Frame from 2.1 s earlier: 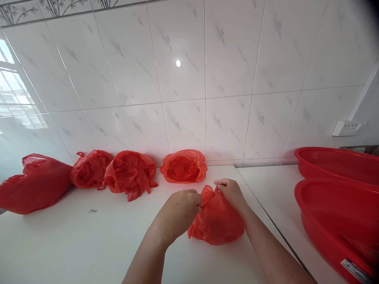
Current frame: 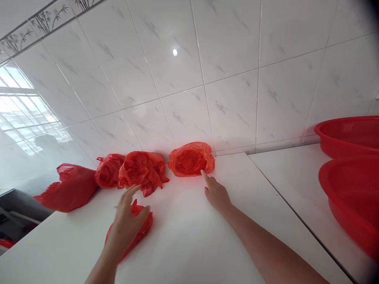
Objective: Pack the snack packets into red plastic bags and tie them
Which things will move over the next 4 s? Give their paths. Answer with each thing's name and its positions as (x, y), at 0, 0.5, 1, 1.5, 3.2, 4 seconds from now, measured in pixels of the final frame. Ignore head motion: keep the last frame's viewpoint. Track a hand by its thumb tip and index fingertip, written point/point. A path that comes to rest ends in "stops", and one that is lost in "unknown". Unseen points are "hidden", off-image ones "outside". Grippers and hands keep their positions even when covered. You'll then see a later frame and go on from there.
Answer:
red plastic bag: hidden hidden hidden (196, 174) (230, 197) (222, 204)
left hand: (146, 206)/(140, 188) (195, 164)/(197, 158) unknown
right hand: (209, 188)/(203, 173) (208, 186)/(208, 172) (208, 186)/(208, 171) (213, 183)/(215, 172) (237, 186)/(237, 193) (246, 182)/(248, 175)

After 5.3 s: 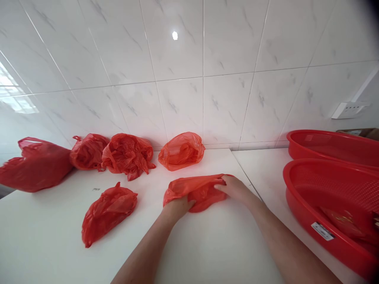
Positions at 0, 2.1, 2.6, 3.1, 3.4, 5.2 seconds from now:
red plastic bag: (195, 192) (208, 201) (210, 205) (211, 207) (208, 209) (209, 206)
clear red and dark snack packets: hidden hidden hidden (292, 169) (222, 199) (208, 210)
left hand: (195, 197)/(189, 191) (187, 189)/(187, 188) stops

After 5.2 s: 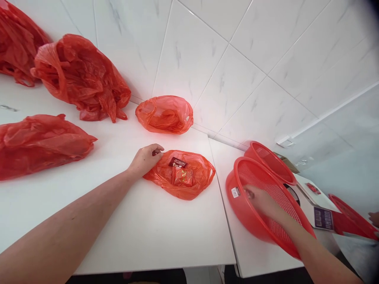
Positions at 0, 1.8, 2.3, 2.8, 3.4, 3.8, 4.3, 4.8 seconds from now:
small orange snack packet: hidden hidden (250, 175) (211, 159) (181, 164) (179, 166) (183, 164) (184, 165)
left hand: (162, 154)/(163, 152) (162, 156)/(164, 153) (161, 153)/(163, 151) (159, 151)/(160, 149) (176, 162)/(182, 155) (175, 165)/(178, 168) (174, 162)/(176, 159) (168, 157)/(167, 149)

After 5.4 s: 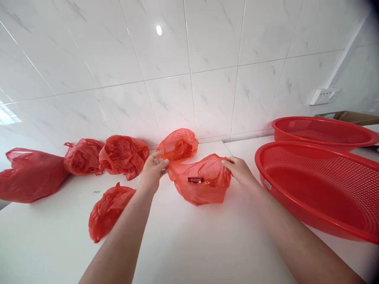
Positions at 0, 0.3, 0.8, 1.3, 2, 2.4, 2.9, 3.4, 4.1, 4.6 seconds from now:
red plastic bag: (200, 181) (193, 153) (193, 180) (189, 181) (196, 187) (196, 191) (196, 194) (197, 197) stops
left hand: (170, 158)/(163, 152) (149, 108)/(138, 98) (164, 138)/(160, 129) unknown
right hand: (224, 160)/(228, 166) (249, 124)/(248, 125) (236, 143)/(235, 131) (198, 199)/(201, 157) (206, 165)/(211, 171) (198, 175)/(200, 174) (194, 171)/(194, 174) (193, 172)/(195, 178) (193, 182)/(189, 172) (198, 178)/(197, 179)

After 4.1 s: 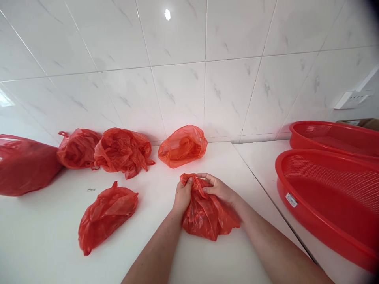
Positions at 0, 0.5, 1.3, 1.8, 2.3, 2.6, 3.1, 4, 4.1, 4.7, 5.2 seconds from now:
red plastic bag: (107, 216) (107, 216) (107, 216) (107, 216) (107, 216) (107, 216) (107, 216) (81, 228) (73, 236) outside hidden
red plastic bag: (207, 211) (206, 210) (209, 207) (212, 204) (211, 191) (212, 191) (208, 200) (131, 207) (125, 208) outside hidden
left hand: (193, 177)/(196, 177) (199, 184)/(198, 179) (197, 183)/(196, 182) (200, 190)/(201, 188) (180, 177)/(182, 184) (181, 177)/(183, 184) (205, 197)/(202, 182) (113, 213)/(116, 210) (101, 221)/(109, 215) outside unknown
right hand: (203, 190)/(197, 177) (206, 184)/(205, 185) (212, 184)/(213, 178) (221, 173)/(221, 173) (236, 172)/(232, 167) (236, 173)/(232, 168) (204, 190)/(204, 189) (207, 186)/(205, 185) stops

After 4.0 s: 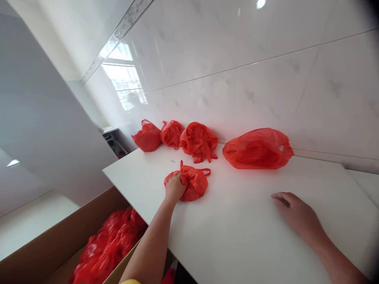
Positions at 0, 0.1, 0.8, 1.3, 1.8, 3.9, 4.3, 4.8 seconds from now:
red plastic bag: (171, 180) (167, 182) (96, 248) hidden hidden hidden hidden hidden
red plastic bag: (194, 183) (190, 182) (121, 218) hidden hidden hidden hidden hidden
red bag of spare bags: (258, 150) (258, 150) (258, 150) (258, 150) (258, 150) (269, 151) (263, 149) (265, 146)
red plastic bag: hidden hidden hidden hidden hidden (247, 179) (249, 169) (252, 166)
crumpled red plastic bag: hidden hidden hidden hidden hidden (220, 179) (226, 169) (233, 162)
left hand: (184, 181)/(185, 180) (177, 183)/(181, 181) (118, 226)/(119, 223) unknown
right hand: (275, 202)/(273, 200) (275, 202)/(273, 201) (275, 205)/(273, 202) (274, 201)/(270, 200) (262, 187)/(258, 171) (277, 172)/(277, 162) (298, 168)/(288, 163) (267, 179)/(269, 171)

